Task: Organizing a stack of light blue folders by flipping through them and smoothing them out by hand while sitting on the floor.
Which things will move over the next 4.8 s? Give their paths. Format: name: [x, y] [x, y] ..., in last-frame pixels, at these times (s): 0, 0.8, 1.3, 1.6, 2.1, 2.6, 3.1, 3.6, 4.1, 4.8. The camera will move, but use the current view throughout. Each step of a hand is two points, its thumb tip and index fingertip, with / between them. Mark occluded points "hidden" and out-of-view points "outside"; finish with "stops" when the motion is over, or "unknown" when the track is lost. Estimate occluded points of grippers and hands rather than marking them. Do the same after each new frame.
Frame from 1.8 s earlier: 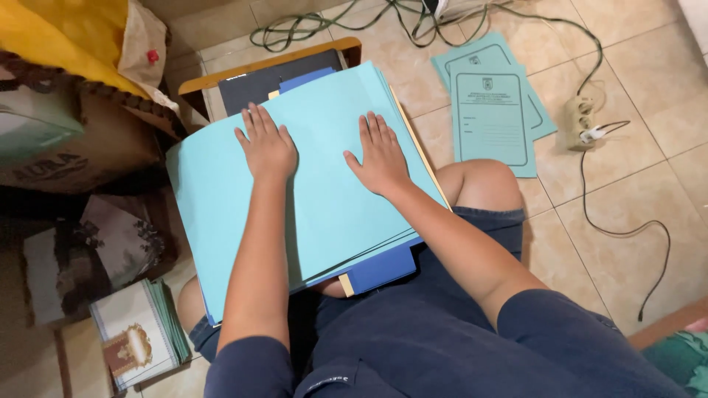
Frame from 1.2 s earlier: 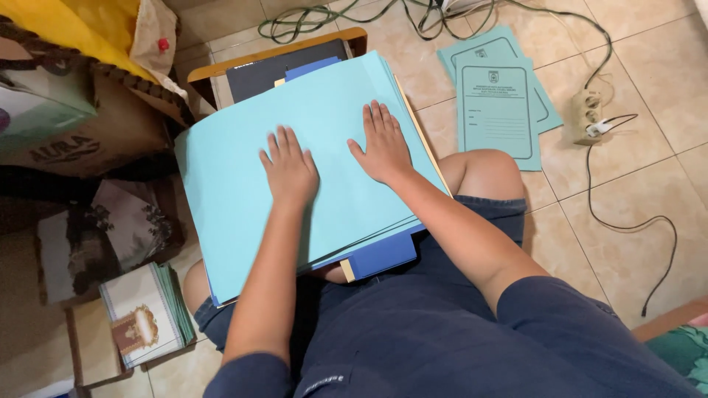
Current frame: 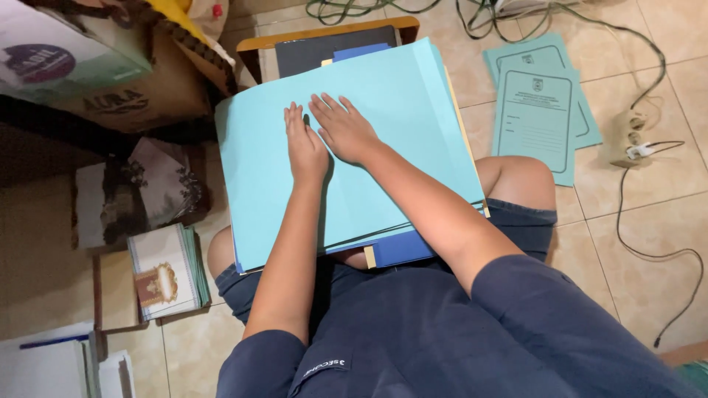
left hand: [306, 129]/[302, 108] [309, 127]/[303, 106] [341, 128]/[334, 108] [335, 106]/[323, 85] [335, 96]/[318, 76] [334, 99]/[318, 79] [347, 145]/[338, 123] stops
right hand: [321, 131]/[310, 107] [312, 119]/[311, 89] [388, 118]/[406, 92] stops

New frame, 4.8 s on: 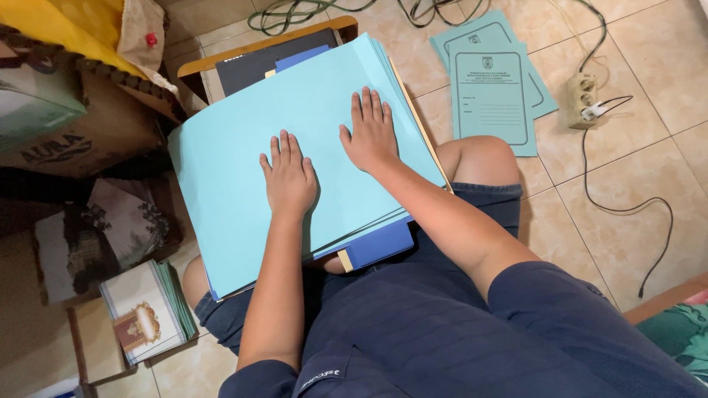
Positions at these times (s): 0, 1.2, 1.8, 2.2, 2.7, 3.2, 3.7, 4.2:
left hand: [306, 159]/[291, 137] [266, 149]/[260, 128] [266, 147]/[259, 126] [266, 147]/[261, 128] [301, 152]/[282, 131] [278, 108]/[256, 91] [288, 145]/[274, 125] [287, 143]/[271, 124]
right hand: [343, 126]/[356, 96] [302, 193]/[290, 169] [301, 187]/[287, 166] [288, 157]/[272, 135] [333, 118]/[344, 89] [335, 127]/[348, 97] [332, 121]/[345, 93] [350, 116]/[361, 89]

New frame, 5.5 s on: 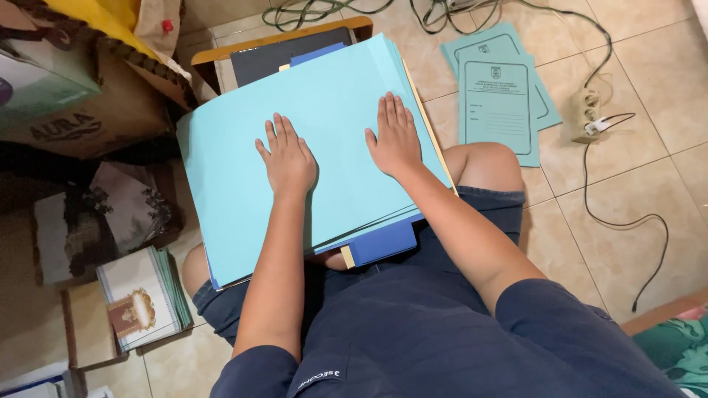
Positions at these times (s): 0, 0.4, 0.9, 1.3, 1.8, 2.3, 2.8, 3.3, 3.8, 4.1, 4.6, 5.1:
left hand: [299, 140]/[286, 120] [300, 139]/[287, 120] [298, 142]/[285, 122] [326, 156]/[314, 134] [302, 115]/[284, 94] [319, 166]/[306, 143] [303, 139]/[287, 119] [300, 122]/[284, 101] [335, 177]/[322, 153] [301, 121]/[285, 100] [294, 131]/[279, 111] [278, 136]/[268, 116]
right hand: [368, 130]/[383, 102] [359, 140]/[373, 108] [339, 128]/[355, 96] [357, 123]/[376, 96] [360, 120]/[379, 92] [357, 123]/[376, 95] [357, 123]/[376, 94] [360, 123]/[380, 93] [357, 122]/[377, 93] [357, 125]/[377, 96] [353, 127]/[372, 96] [303, 146]/[293, 117]

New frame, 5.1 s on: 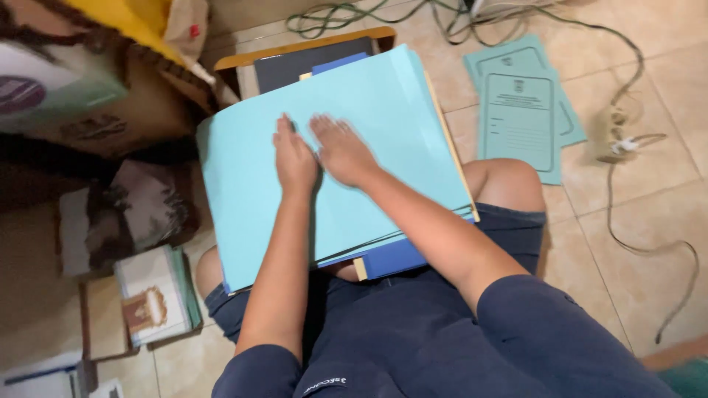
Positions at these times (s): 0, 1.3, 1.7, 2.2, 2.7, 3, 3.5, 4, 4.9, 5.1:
left hand: [298, 138]/[290, 118] [320, 136]/[309, 115] [349, 177]/[345, 151] [326, 112]/[311, 90] [349, 186]/[343, 159] [329, 109]/[317, 88] [348, 182]/[339, 158] [322, 106]/[305, 88] [295, 156]/[300, 138] [302, 155]/[306, 141]
right hand: [323, 150]/[315, 120] [371, 150]/[390, 119] [365, 154]/[385, 124] [371, 150]/[391, 120] [366, 152]/[385, 123] [371, 148]/[390, 119] [366, 151]/[383, 122] [371, 151]/[387, 120] [319, 177]/[303, 150] [318, 145]/[309, 116]

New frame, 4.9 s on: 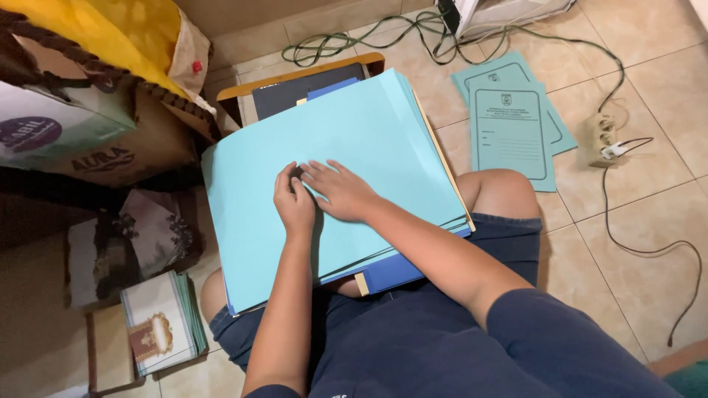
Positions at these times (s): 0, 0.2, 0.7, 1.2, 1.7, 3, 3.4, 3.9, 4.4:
left hand: [293, 182]/[297, 164] [300, 180]/[303, 166] [321, 154]/[307, 135] [321, 163]/[301, 144] [292, 166]/[289, 149] [324, 169]/[303, 149] [326, 169]/[304, 150] stops
right hand: [317, 200]/[301, 175] [314, 169]/[305, 143] [372, 155]/[377, 130] [369, 155]/[376, 130] [322, 213]/[312, 186] [379, 154]/[391, 127] [388, 183]/[404, 153] [384, 158]/[396, 126] [478, 147]/[482, 143]

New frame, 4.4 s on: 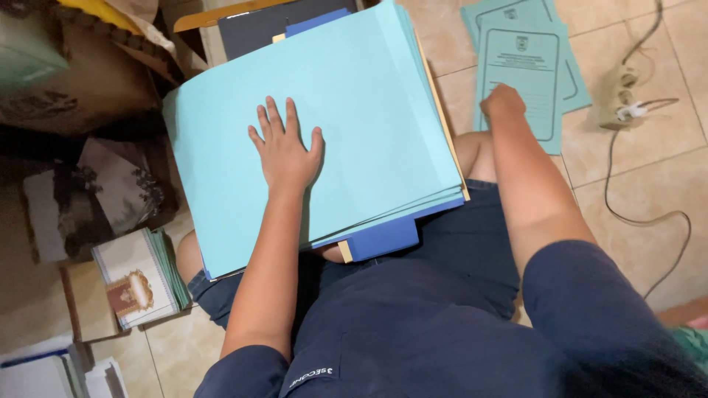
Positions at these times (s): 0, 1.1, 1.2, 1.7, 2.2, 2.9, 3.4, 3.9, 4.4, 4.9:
light blue folder with printed cover: [519, 86] [462, 33] [402, 82] [377, 125] [354, 122] [347, 125] [351, 125] [348, 124] [347, 127] [355, 130]
left hand: [319, 131]/[290, 104] [315, 129]/[292, 106] [314, 127]/[293, 107] [319, 134]/[294, 107] [309, 136]/[287, 109] [296, 134]/[281, 110] [303, 133]/[284, 110] stops
right hand: [489, 103]/[495, 98] [443, 120]/[445, 128] [390, 154]/[395, 151] [452, 133]/[463, 124] [428, 149]/[426, 110] [428, 148]/[428, 114] [434, 147]/[430, 114] [431, 148]/[429, 117] [412, 152]/[421, 122] [424, 125]/[441, 96]

